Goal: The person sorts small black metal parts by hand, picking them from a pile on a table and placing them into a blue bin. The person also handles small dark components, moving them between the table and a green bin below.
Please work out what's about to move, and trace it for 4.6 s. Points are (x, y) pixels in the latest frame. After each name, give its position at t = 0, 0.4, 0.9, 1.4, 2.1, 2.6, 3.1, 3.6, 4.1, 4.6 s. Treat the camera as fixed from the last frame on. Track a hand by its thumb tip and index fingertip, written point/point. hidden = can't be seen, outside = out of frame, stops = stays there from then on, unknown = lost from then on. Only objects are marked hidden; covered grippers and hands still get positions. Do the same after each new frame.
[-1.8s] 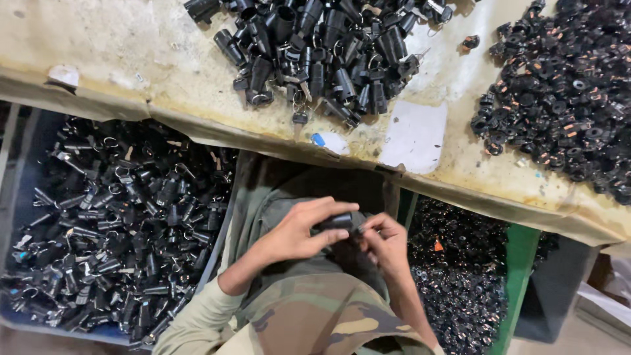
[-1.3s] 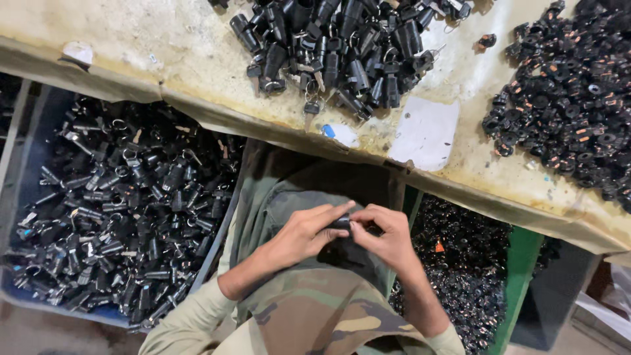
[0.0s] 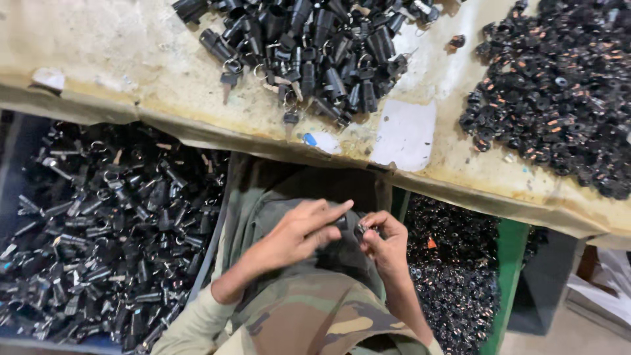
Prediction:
black lock barrel with keys: (340, 222) (336, 234) hidden hidden hidden hidden hidden hidden hidden hidden
black lock barrel with keys: (217, 45) (217, 45) (217, 45) (225, 54) (350, 236) (345, 251) hidden hidden hidden hidden
black lock barrel with keys: (330, 110) (330, 110) (330, 110) (330, 110) (330, 110) (330, 110) (330, 110) (339, 117) (351, 250) (346, 240)
handful of small black switch parts: (366, 232) (359, 239) (360, 245) (347, 241) (360, 232) (368, 249) (367, 243) (366, 238) (367, 248) hidden
left hand: (337, 240)/(349, 203) (328, 247)/(340, 206) (252, 204)/(240, 192) (220, 64)/(224, 33) (344, 252)/(355, 212) (340, 263)/(353, 223) (262, 194)/(259, 185) (340, 131)/(352, 105) (352, 259)/(370, 236) (350, 255)/(365, 214)
right hand: (364, 232)/(365, 226) (347, 231)/(350, 224) (358, 245)/(348, 231) (351, 244)/(345, 230) (354, 234)/(361, 229) (350, 251)/(349, 248) (370, 238)/(358, 238) (372, 239)/(364, 231) (374, 238)/(361, 237) (359, 244)/(357, 238)

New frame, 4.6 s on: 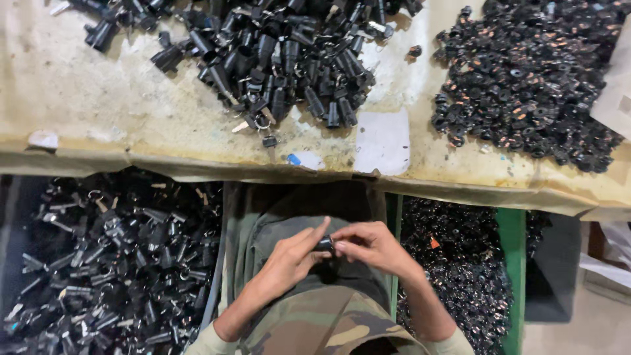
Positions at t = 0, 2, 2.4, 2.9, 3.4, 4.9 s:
black lock barrel with keys: hidden hidden hidden hidden (347, 71) (329, 208)
handful of small black switch parts: hidden hidden hidden (432, 233) (402, 245) (352, 246)
left hand: (326, 257)/(331, 216) outside (294, 67)/(294, 46) (354, 119)/(354, 105) (358, 88)/(349, 62) (333, 216)/(337, 197)
right hand: (336, 246)/(334, 240) (397, 232)/(391, 229) (415, 220)/(409, 217) (452, 223)/(444, 216) (421, 234)/(406, 224) (364, 233)/(346, 231)

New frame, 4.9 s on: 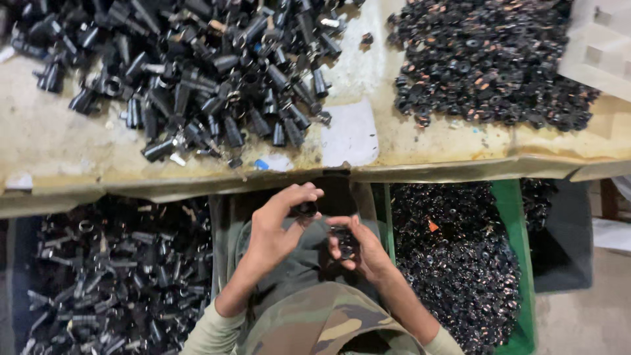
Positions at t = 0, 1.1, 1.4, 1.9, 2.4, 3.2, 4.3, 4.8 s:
black lock barrel with keys: (306, 208) (308, 256) hidden hidden hidden hidden hidden hidden
black lock barrel with keys: (160, 150) (160, 150) (160, 150) (160, 150) (138, 141) (309, 228) hidden hidden
black lock barrel with keys: hidden hidden hidden hidden hidden hidden (160, 113) (315, 228)
handful of small black switch parts: (344, 242) (344, 245) (322, 224) (335, 243) (345, 242) (341, 224) (339, 226) (351, 219)
left hand: (312, 215)/(310, 197) (312, 268)/(311, 229) (263, 237)/(265, 234) (175, 191)/(146, 179) (167, 142)/(131, 130) (312, 243)/(307, 204) (169, 117)/(141, 108) (320, 238)/(312, 201)
right hand: (353, 227)/(336, 228) (326, 251)/(324, 248) (318, 220)/(312, 212) (330, 254)/(322, 240) (342, 246)/(333, 237) (324, 227)/(324, 219) (344, 218)/(332, 217) (337, 224)/(340, 216)

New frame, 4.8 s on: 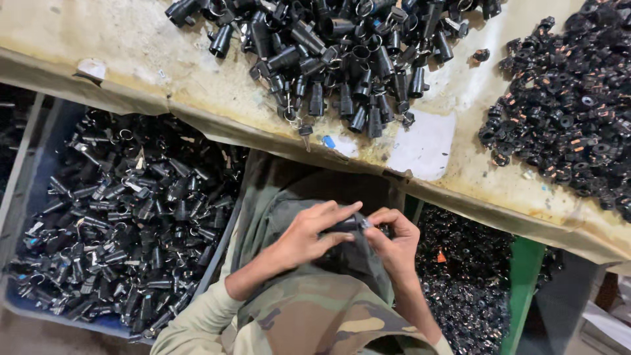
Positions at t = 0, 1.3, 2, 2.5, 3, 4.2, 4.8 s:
black lock barrel with keys: hidden (288, 51) (340, 221) (324, 215) hidden hidden hidden
black lock barrel with keys: hidden hidden (276, 100) (276, 100) (277, 100) (341, 233) (328, 229)
handful of small black switch parts: (380, 229) (361, 232) (373, 227) (362, 235) (352, 242) (364, 238) hidden
left hand: (349, 237)/(358, 200) (294, 65)/(288, 44) (342, 237)/(353, 199) (325, 224)/(327, 202) (261, 115)/(272, 87) (332, 245)/(349, 208) (326, 241)/(334, 212)
right hand: (364, 228)/(370, 221) (363, 233)/(357, 219) (354, 227)/(354, 218) (355, 229)/(348, 223) (357, 249)/(350, 234) (351, 236)/(354, 230) (351, 234)/(351, 226)

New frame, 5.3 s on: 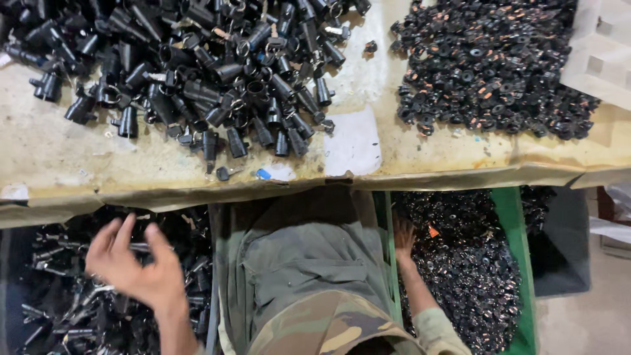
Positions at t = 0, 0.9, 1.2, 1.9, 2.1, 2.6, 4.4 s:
handful of small black switch parts: hidden hidden hidden (417, 214) (426, 216) (359, 255) (310, 236)
left hand: (150, 228)/(131, 223) (202, 112)/(183, 101) (199, 114)/(183, 101) (205, 110)/(172, 80) (213, 116)/(187, 94) (243, 153)/(217, 143) unknown
right hand: (383, 224)/(394, 199) (390, 204)/(383, 206) (381, 198)/(374, 195) (435, 200)/(424, 191) (444, 201)/(432, 194) (372, 236)/(351, 237) (292, 241)/(288, 230)

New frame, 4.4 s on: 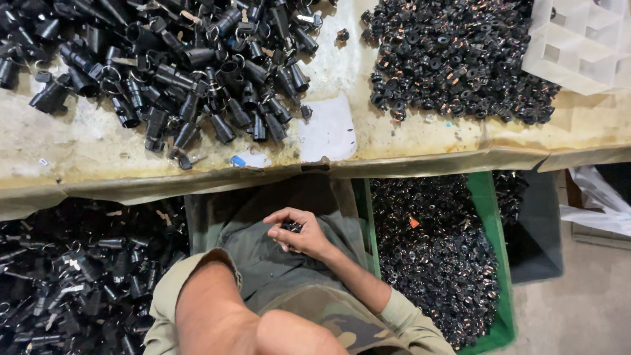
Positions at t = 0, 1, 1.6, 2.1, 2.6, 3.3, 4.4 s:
black lock barrel with keys: hidden hidden hidden hidden hidden (273, 111) (300, 227)
handful of small black switch parts: (291, 228) (287, 225) (293, 223) (295, 220) (293, 218) (325, 238) (333, 221)
right hand: (273, 233)/(269, 223) (271, 230)/(266, 220) (275, 226)/(271, 217) (279, 223)/(274, 215) (278, 222)/(274, 214) (319, 244)/(313, 230) (314, 222)/(320, 218)

